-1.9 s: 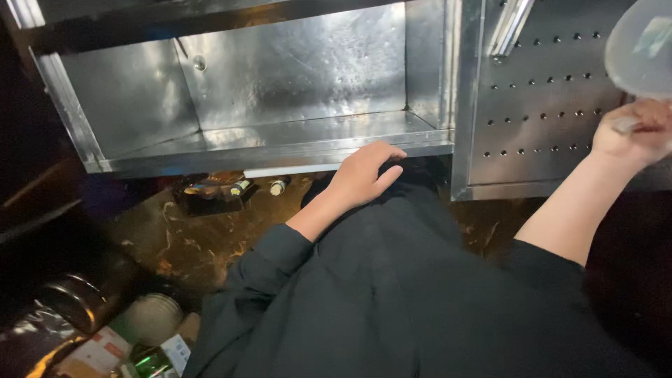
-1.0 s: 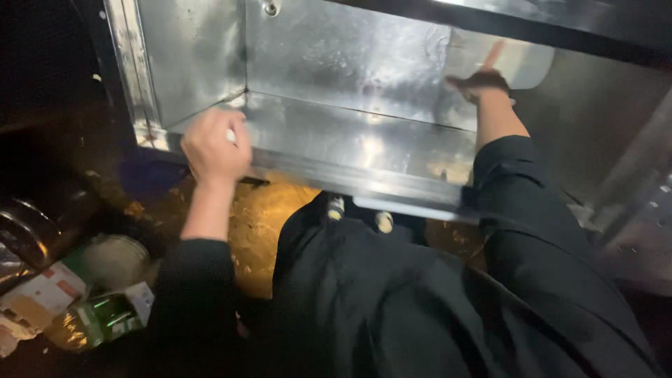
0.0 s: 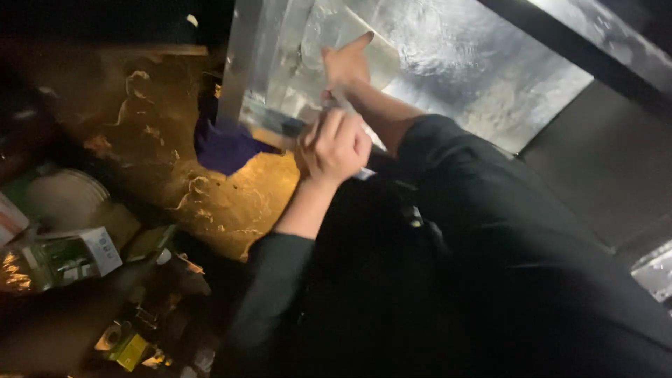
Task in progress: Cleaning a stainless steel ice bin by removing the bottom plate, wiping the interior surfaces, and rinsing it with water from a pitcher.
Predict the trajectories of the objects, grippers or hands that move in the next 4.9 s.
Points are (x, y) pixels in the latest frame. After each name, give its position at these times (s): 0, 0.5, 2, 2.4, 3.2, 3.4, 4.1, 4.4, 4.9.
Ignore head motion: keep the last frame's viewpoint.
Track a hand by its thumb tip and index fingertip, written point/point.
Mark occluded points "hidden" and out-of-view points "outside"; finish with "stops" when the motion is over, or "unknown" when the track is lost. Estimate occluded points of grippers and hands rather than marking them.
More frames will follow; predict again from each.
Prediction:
clear plastic pitcher: (355, 50) (457, 170) outside outside (547, 131) (455, 83) (327, 41) (430, 124) outside
left hand: (346, 122)/(353, 133) (322, 165)/(328, 174) (658, 266)/(656, 239) (558, 217)/(566, 198) (337, 98)/(340, 109) (344, 108)/(346, 123) (334, 113)/(334, 122) (319, 131)/(315, 126) (586, 225)/(580, 208)
right hand: (328, 47)/(376, 36) (468, 239)/(523, 158) outside outside (505, 129)/(507, 132) (437, 102)/(438, 105) (335, 72)/(375, 44) (438, 195)/(488, 109) outside

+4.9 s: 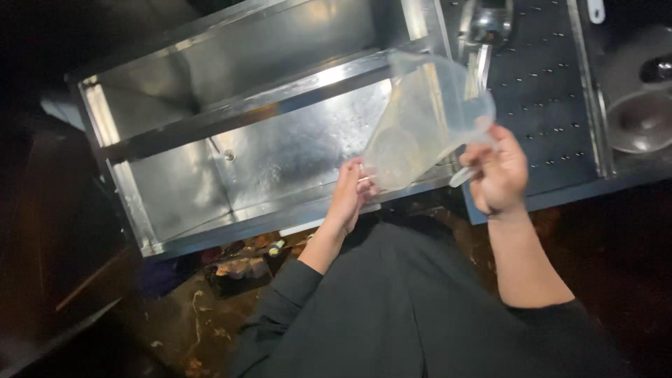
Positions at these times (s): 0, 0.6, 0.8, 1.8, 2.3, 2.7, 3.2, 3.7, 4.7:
clear plastic pitcher: (425, 118) (605, 38) (605, 38) (651, 56) (624, 71) (611, 68) (605, 79) (622, 26) (548, 25)
left hand: (355, 167)/(361, 161) (451, 147)/(455, 142) (447, 146)/(448, 141) (450, 159)/(449, 149) (437, 169)/(436, 160) (426, 166)/(427, 163) (424, 160)/(428, 164) (426, 162)/(427, 177) (423, 174)/(423, 168)
right hand: (484, 142)/(486, 125) (661, 77)/(643, 84) (651, 78)/(635, 78) (655, 80)/(633, 55) (610, 90)/(614, 80) (625, 86)/(615, 109) (626, 86)/(621, 100) outside (627, 41)/(658, 24)

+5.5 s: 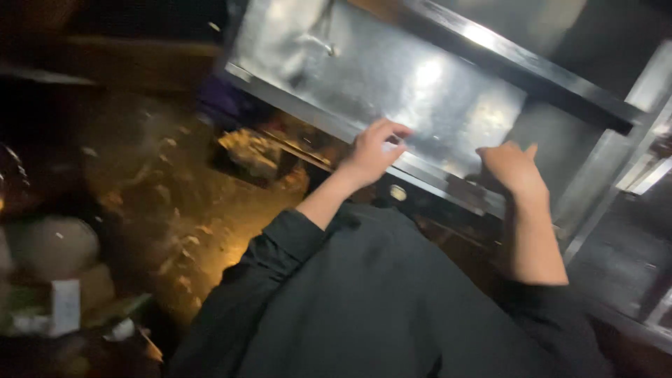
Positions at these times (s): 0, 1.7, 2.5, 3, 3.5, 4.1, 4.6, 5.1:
flat steel lid: hidden hidden (222, 22) (422, 116) (406, 63) outside hidden hidden
right hand: (480, 156)/(471, 135) (281, 64)/(292, 46) (368, 114)/(373, 99) (511, 226)/(506, 212) (508, 164)/(479, 147) (315, 94)/(305, 89) (320, 74)/(318, 67) (317, 76)/(323, 65)

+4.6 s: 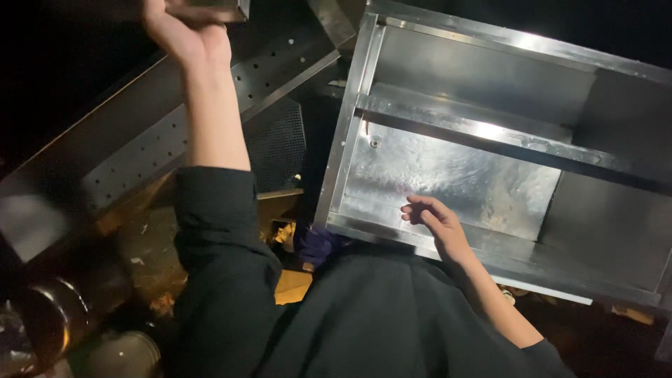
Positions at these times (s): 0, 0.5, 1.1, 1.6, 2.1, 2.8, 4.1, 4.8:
long perforated steel tray: (158, 131) (158, 131) (162, 138) (208, 178) (409, 195) (529, 222) (468, 198) (478, 180)
right hand: (422, 212)/(410, 200) (416, 212)/(413, 196) (397, 244)/(393, 225) (395, 257)/(390, 235) (555, 286)/(536, 269) outside (629, 296)/outside (610, 257)/(613, 250)

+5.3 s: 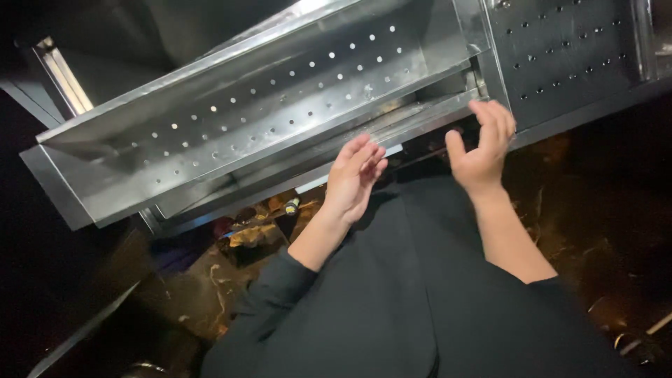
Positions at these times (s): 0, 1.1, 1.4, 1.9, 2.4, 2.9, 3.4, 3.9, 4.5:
left hand: (371, 146)/(368, 137) outside outside outside outside outside outside outside outside
right hand: (456, 130)/(471, 106) outside outside outside outside outside outside outside outside

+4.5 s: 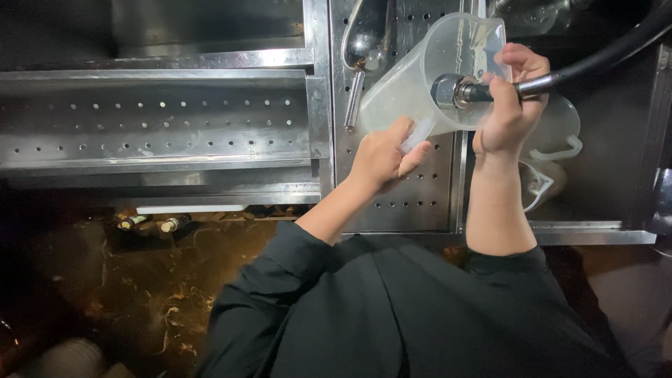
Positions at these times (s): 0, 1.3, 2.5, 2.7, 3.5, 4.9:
black faucet hose with chrome nozzle: (562, 79) (557, 77) (557, 77) (557, 78) (559, 72) (543, 79)
left hand: (426, 145)/(406, 138) (425, 149)/(407, 139) (423, 162)/(401, 156) (423, 163)/(402, 159) (405, 157)/(393, 157) (410, 160)/(396, 157)
right hand: (495, 83)/(506, 62) (496, 84)/(501, 54) (495, 87)/(508, 56) (494, 88)/(505, 57) (483, 94)/(506, 57) (486, 93)/(509, 58)

